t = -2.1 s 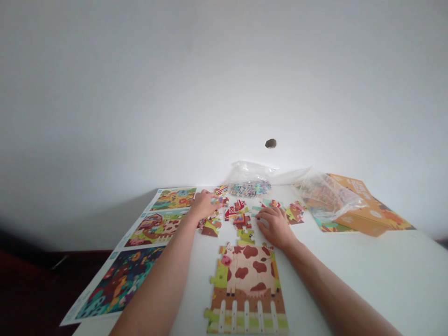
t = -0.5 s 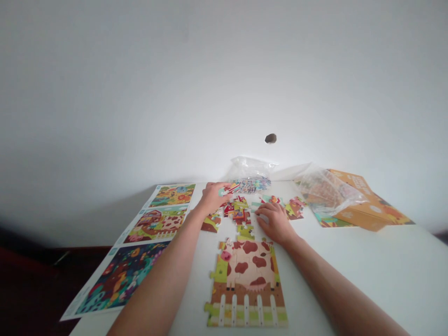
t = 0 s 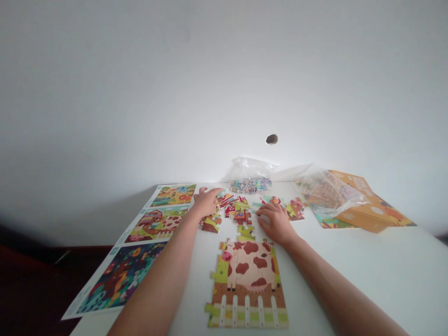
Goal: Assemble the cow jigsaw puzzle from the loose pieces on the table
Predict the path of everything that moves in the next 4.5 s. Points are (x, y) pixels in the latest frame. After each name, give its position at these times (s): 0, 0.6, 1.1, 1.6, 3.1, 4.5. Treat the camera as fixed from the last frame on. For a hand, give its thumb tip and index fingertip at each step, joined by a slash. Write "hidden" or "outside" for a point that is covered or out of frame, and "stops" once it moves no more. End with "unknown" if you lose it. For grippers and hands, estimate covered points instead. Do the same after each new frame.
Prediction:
light blue puzzle piece: hidden (215, 194) (211, 192) (224, 208) hidden (226, 210)
yellow-green puzzle piece: hidden hidden hidden hidden (257, 205) (268, 205)
left hand: (214, 202)/(223, 190) (215, 197)/(217, 192) (210, 185)/(211, 182) (230, 201)/(231, 197) (253, 201)/(257, 196) (223, 215)/(227, 203)
right hand: (260, 218)/(255, 215) (259, 218)/(256, 215) (259, 217)/(255, 215) (260, 216)/(256, 214) (265, 206)/(261, 199) (277, 204)/(273, 202)

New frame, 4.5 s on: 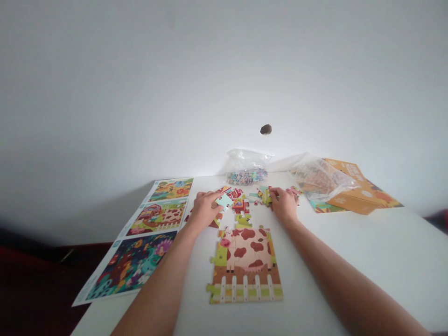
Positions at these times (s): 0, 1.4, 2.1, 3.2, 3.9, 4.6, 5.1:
assembled cow puzzle section: (246, 263) (246, 263) (245, 265) (267, 269) stops
yellow-green puzzle piece: (265, 195) (257, 204) (254, 207) (234, 195) (237, 197) (240, 209) (239, 215)
left hand: (221, 206)/(225, 194) (213, 198)/(214, 193) (237, 240)/(246, 223) (226, 195)/(228, 189) (228, 198)/(230, 192) (233, 200)/(237, 198) (235, 207)/(239, 205)
right hand: (273, 193)/(269, 192) (261, 196)/(259, 197) (259, 198)/(258, 200) (255, 222)/(250, 213) (253, 215)/(250, 194) (247, 222)/(247, 204) (255, 217)/(253, 202)

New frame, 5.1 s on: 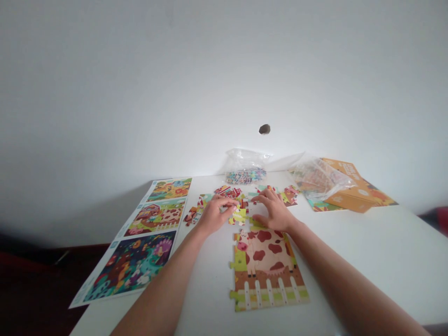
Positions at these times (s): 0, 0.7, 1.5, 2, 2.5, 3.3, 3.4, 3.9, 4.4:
yellow-green puzzle piece: (239, 215) (242, 222) (243, 225) (243, 225) (241, 224) (241, 224) (241, 224) (241, 224) hidden
brown and green puzzle piece: (213, 218) (213, 218) (213, 218) (213, 218) (213, 218) (218, 210) (219, 209) (238, 205) (266, 185)
left hand: (234, 207)/(238, 204) (240, 213)/(240, 214) (241, 232)/(242, 228) (241, 233)/(242, 229) (209, 195)/(211, 198) (222, 207)/(217, 199) (226, 216)/(222, 204) (236, 209)/(239, 188) (255, 254)/(266, 234)
right hand: (255, 216)/(252, 202) (253, 218)/(251, 209) (251, 223)/(250, 210) (255, 226)/(244, 220) (260, 228)/(249, 230) (257, 226)/(247, 225) (256, 223)/(248, 222) (247, 211)/(246, 200) (270, 187)/(273, 181)

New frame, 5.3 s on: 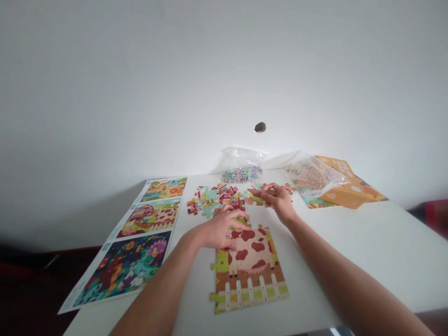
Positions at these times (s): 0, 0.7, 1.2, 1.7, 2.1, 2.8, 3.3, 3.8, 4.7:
brown and green puzzle piece: (256, 195) (246, 207) (243, 214) (245, 204) (245, 205) (245, 205) (245, 205) (247, 203) (267, 191)
left hand: (239, 250)/(251, 234) (242, 214)/(243, 196) (241, 206)/(242, 198) (238, 206)/(240, 196) (233, 202)/(239, 198) (234, 203)/(239, 198) (235, 204)/(240, 197) (232, 202)/(238, 197) (207, 202)/(209, 196)
right hand: (259, 194)/(265, 193) (253, 203)/(257, 202) (247, 210)/(247, 203) (251, 205)/(250, 196) (251, 206)/(252, 200) (251, 205)/(252, 199) (251, 204)/(252, 199) (253, 201)/(254, 199) (274, 190)/(274, 183)

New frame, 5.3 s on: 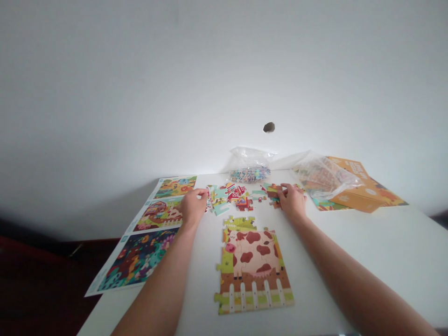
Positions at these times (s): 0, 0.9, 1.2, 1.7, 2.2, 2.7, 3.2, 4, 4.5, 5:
light blue puzzle piece: (221, 208) (216, 197) (228, 197) (234, 206) stops
yellow and pink puzzle piece: hidden hidden hidden (213, 196) (210, 191) (209, 185) (211, 190) stops
left hand: (205, 193)/(207, 192) (213, 188)/(209, 190) (223, 193)/(218, 194) (213, 201)/(218, 190) (209, 194)/(209, 183) (205, 186)/(202, 185) (217, 200)/(214, 193) (206, 197)/(203, 191) (211, 195)/(205, 193) (194, 193)/(195, 192)

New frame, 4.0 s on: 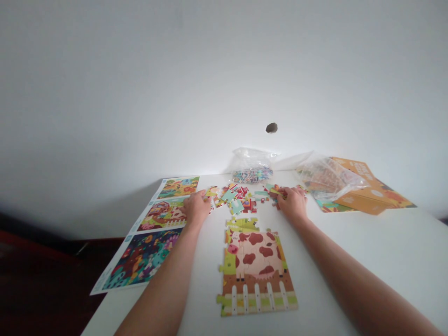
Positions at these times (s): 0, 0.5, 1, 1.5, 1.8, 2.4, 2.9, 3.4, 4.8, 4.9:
light blue puzzle piece: (237, 206) (237, 206) (237, 206) (237, 206) (237, 206) (237, 206) (237, 206) (237, 206) (251, 209) (255, 208)
yellow and pink puzzle piece: (213, 192) (213, 192) (213, 192) (213, 196) (208, 193) (202, 195) (196, 197) stops
left hand: (209, 197)/(206, 191) (213, 196)/(208, 194) (196, 193)/(198, 193) (219, 199)/(216, 194) (213, 191)/(207, 186) (216, 198)/(210, 194) (229, 199)/(228, 190) (230, 205)/(235, 194) (249, 205)/(250, 203) (252, 213)/(250, 200)
right hand: (282, 197)/(280, 192) (282, 196)/(280, 192) (282, 196)/(279, 193) (279, 197)/(277, 192) (279, 196)/(278, 192) (279, 197)/(277, 193) (279, 196)/(278, 193) (279, 197)/(277, 192) (256, 205)/(254, 203) (260, 203)/(260, 202)

